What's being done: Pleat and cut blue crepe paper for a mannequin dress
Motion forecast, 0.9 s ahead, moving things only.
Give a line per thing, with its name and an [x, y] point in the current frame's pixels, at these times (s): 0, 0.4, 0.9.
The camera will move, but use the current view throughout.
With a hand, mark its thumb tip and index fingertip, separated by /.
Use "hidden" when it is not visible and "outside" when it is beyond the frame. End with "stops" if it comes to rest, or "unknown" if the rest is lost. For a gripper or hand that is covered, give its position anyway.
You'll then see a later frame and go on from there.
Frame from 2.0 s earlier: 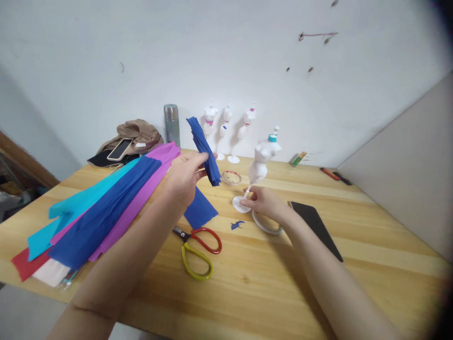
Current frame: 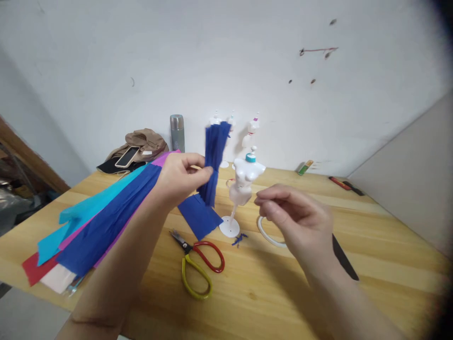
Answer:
pleated blue crepe paper: [213, 162] [227, 187] [229, 188]
left hand: [210, 172]/[201, 178] [225, 192]/[225, 199] [229, 195]/[225, 201]
right hand: [262, 199]/[258, 198] [245, 188]/[243, 180] [248, 190]/[238, 185]

